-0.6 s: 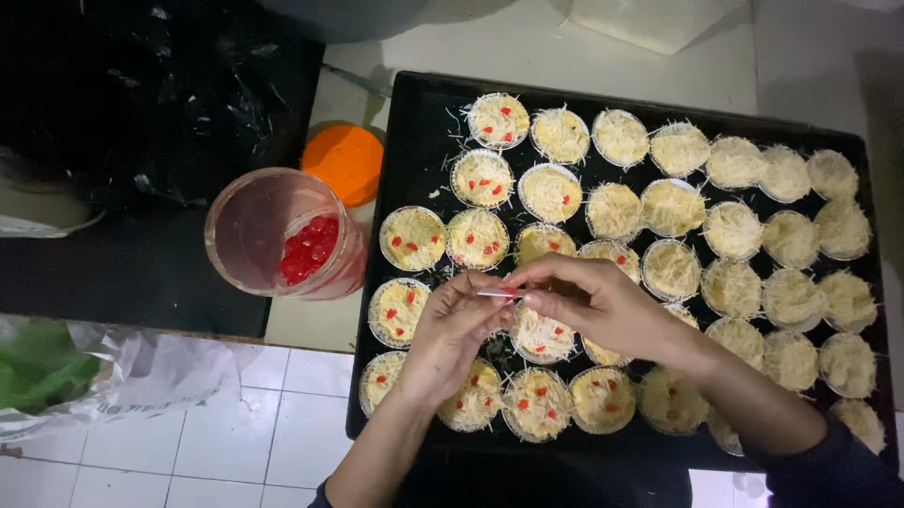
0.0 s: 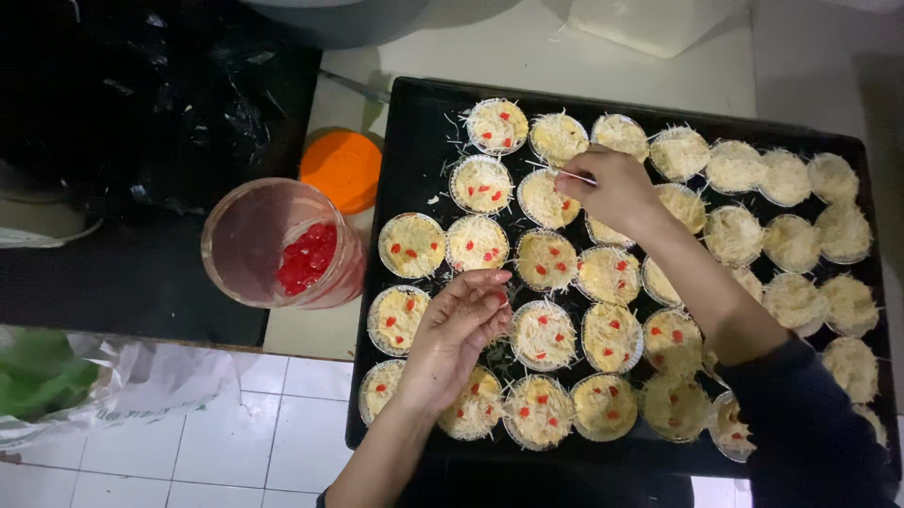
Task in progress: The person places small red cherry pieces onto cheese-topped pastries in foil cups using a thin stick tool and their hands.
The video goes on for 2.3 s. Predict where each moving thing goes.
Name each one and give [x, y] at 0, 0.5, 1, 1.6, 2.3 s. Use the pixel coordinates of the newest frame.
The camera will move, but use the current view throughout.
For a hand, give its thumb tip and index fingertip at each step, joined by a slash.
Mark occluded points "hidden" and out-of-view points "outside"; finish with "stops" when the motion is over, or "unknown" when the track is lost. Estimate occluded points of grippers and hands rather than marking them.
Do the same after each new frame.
thin white stick tool: [568, 174] [568, 162] [486, 297] [553, 197] [489, 305]
left hand: [495, 300]/[506, 276] [486, 293]/[492, 286] [489, 297]/[487, 296] [482, 290]/[480, 288] [490, 296]/[480, 272]
right hand: [560, 182]/[564, 177] [561, 178]/[551, 173] [515, 304]/[493, 284] [548, 211]/[552, 200] [516, 299]/[495, 295]

